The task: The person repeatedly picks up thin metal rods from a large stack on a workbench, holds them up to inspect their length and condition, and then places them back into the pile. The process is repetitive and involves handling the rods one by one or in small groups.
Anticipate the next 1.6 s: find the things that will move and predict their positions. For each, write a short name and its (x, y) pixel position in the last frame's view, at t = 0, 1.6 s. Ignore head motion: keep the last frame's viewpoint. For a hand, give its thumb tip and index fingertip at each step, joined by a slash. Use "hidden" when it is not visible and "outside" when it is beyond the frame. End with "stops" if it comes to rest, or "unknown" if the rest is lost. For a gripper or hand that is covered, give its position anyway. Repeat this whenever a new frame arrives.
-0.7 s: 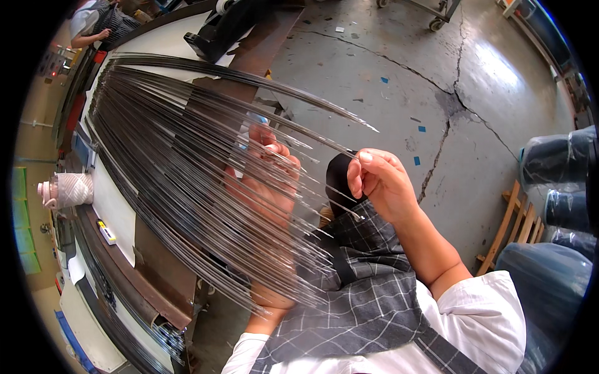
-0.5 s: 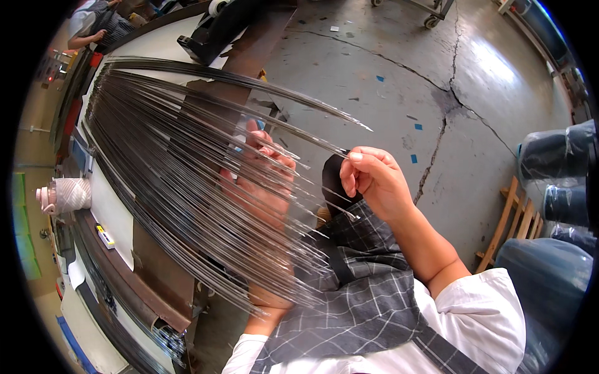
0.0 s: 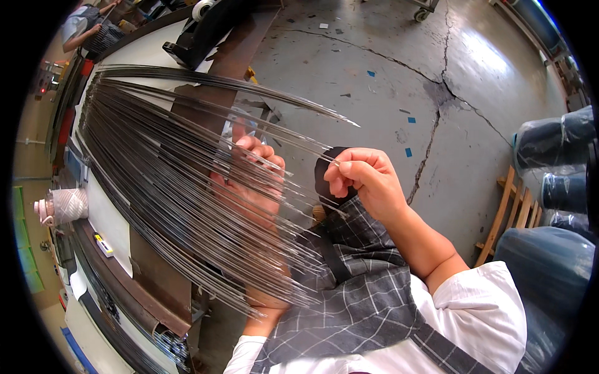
left hand: (209, 175)/(243, 119) (209, 166)/(234, 129)
right hand: (344, 164)/(332, 177) (321, 143)/(310, 160)

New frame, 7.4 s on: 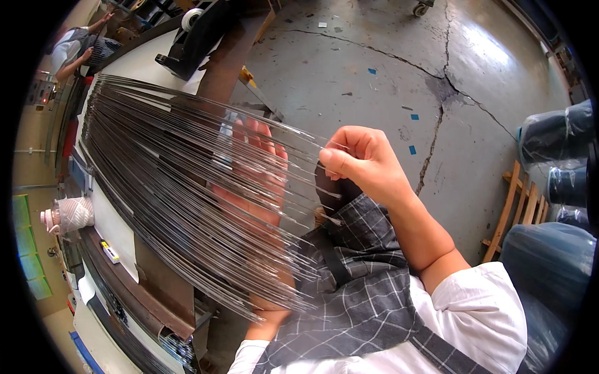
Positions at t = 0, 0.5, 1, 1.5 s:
bundle of thin metal rods: (192, 180) (191, 179) (173, 182) (161, 202)
right hand: (323, 154)/(328, 160) (306, 136)/(312, 130) (278, 121)/(280, 121) (236, 177)/(240, 177)

